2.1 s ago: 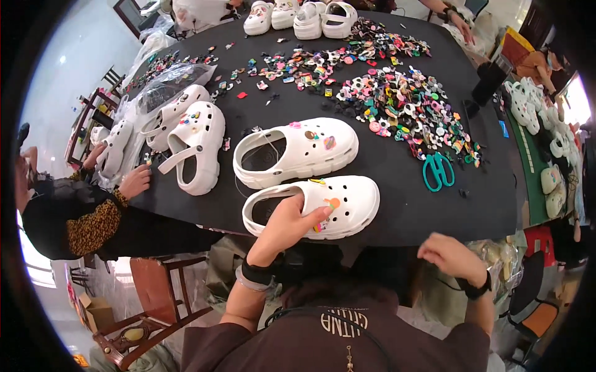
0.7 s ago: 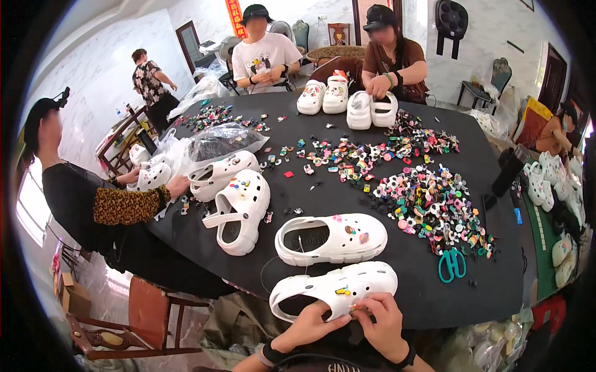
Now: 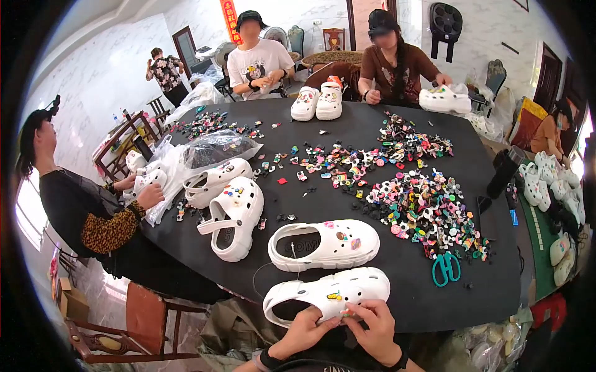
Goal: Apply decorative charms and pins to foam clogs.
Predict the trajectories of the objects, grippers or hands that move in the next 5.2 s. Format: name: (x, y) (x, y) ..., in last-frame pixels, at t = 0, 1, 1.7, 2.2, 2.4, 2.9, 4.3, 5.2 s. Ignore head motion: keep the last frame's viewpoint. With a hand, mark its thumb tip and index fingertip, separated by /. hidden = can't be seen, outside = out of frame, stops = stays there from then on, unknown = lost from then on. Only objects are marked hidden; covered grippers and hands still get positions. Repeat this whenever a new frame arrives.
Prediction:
white clog with yellow and orange charms: (327, 297) (327, 293) (328, 289) (326, 288) (325, 286) (325, 287) (342, 281) (377, 276)
white clog with pink and brown charms: (323, 245) (323, 245) (323, 245) (323, 245) (323, 245) (323, 245) (323, 245) (327, 264)
left hand: (339, 320)/(338, 307) (343, 322)/(339, 298) (339, 302)/(338, 285) (344, 299)/(340, 282) (345, 298)/(343, 282) (348, 297)/(347, 283) (331, 303)/(329, 282) (347, 299)/(334, 292)
right hand: (346, 319)/(350, 306) (346, 312)/(350, 301) (346, 293)/(347, 281) (347, 291)/(348, 280) (353, 292)/(353, 282) (359, 293)/(355, 283) (369, 287)/(371, 279) (398, 299)/(411, 277)

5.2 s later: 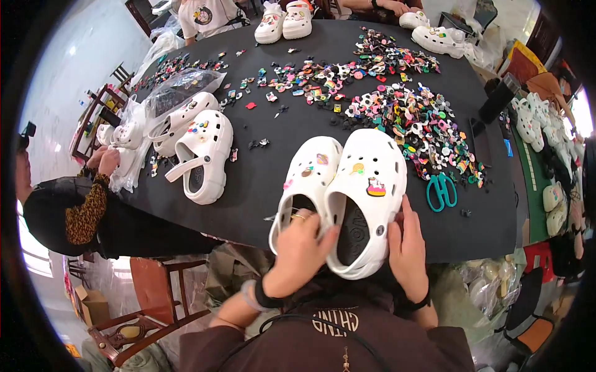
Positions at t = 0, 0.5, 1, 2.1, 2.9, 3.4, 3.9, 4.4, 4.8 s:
white clog with yellow and orange charms: (366, 200) (373, 199) (378, 192) (528, 255) (533, 207) stops
white clog with pink and brown charms: (307, 191) (316, 200) (325, 195) (519, 238) (529, 175) stops
white clog with green and blue charms: (182, 121) (182, 121) (182, 121) (182, 121) (182, 121) (182, 121) (182, 121) (183, 125) (183, 145)
left hand: (334, 230)/(319, 223) (259, 226)/(248, 208) (310, 226)/(297, 203) (307, 216)/(306, 203) (308, 215)/(307, 204) (211, 222)/(205, 211) (132, 135)/(130, 123) (173, 130)/(171, 132) (189, 155)/(190, 154)
right hand: (392, 227)/(404, 201) (405, 231)/(406, 216) (335, 234)/(365, 205) (529, 262)/(526, 252) (455, 214)/(454, 205) (442, 197)/(448, 180) (445, 194)/(452, 176) (444, 201)/(451, 176) (444, 202)/(452, 177)

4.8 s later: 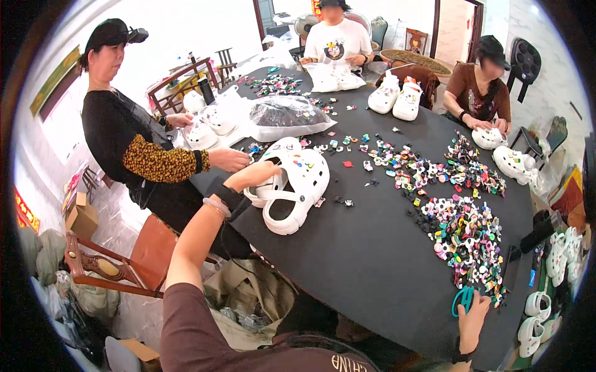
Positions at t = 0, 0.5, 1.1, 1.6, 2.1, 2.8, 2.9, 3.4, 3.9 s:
white clog with pill and orange charms: (297, 190) (298, 195) (364, 265) (361, 263) (360, 264) (363, 279) (363, 278) (364, 269) (362, 273)
white clog with green and blue charms: (273, 163) (273, 155) (368, 213) stops
red and blue charm: hidden (300, 160) (380, 253) (379, 252) (377, 258) (383, 295) (387, 296) hidden hidden
left hand: (276, 175)/(276, 175) (279, 177)/(272, 168) (335, 241)/(343, 219) (370, 260)/(358, 248) (372, 248)/(373, 254) (368, 287)/(373, 282) (369, 285)/(372, 279) (368, 260)/(373, 261) (364, 272)/(369, 270)
right hand: (462, 310)/(478, 291) (460, 309)/(475, 289) (461, 307)/(475, 289) (459, 301)/(469, 289) (371, 269)/(391, 257) (371, 298)/(389, 286) (378, 296)/(392, 287) (397, 290)/(392, 294) (376, 296)/(391, 286)

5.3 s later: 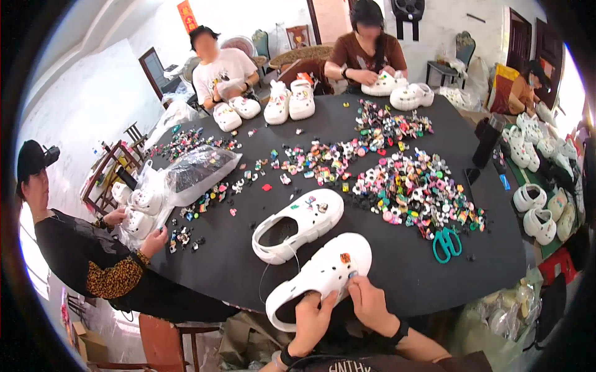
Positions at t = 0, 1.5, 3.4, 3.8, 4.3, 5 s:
white clog with green and blue charms: (298, 225) (301, 221) (282, 265) (276, 251) (271, 243) (275, 249)
dark cartoon charm: (323, 207) (321, 211) hidden (319, 251) (306, 239) (313, 243)
left hand: (335, 291)/(325, 299) (298, 220)/(301, 218) (313, 294)/(292, 278) (291, 281)/(287, 268) (277, 270)/(276, 253) (261, 268)/(272, 247)
right hand: (351, 285)/(353, 285) (354, 293)/(348, 291) (311, 280)/(321, 259) (324, 258)/(318, 257) (332, 248)/(327, 251) (317, 252)/(319, 247)

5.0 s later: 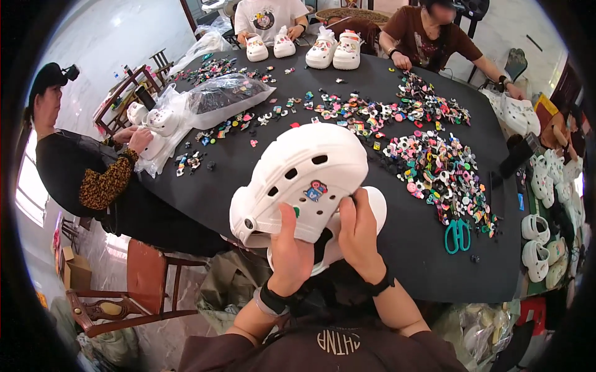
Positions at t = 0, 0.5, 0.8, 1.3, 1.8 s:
white clog with green and blue charms: (300, 186) (297, 183) (295, 179) (288, 186) (294, 223)
dark cartoon charm: (340, 190) (344, 194) (347, 198) (344, 217) (351, 227)
left hand: (280, 203)/(296, 183) (274, 196)/(290, 178) (266, 182)/(287, 169) (288, 206)/(291, 189) (313, 245)/(302, 221)
right hand: (343, 201)/(344, 196) (345, 193)/(339, 194) (352, 192)/(341, 205) (351, 202)/(337, 211) (324, 235)/(352, 230)

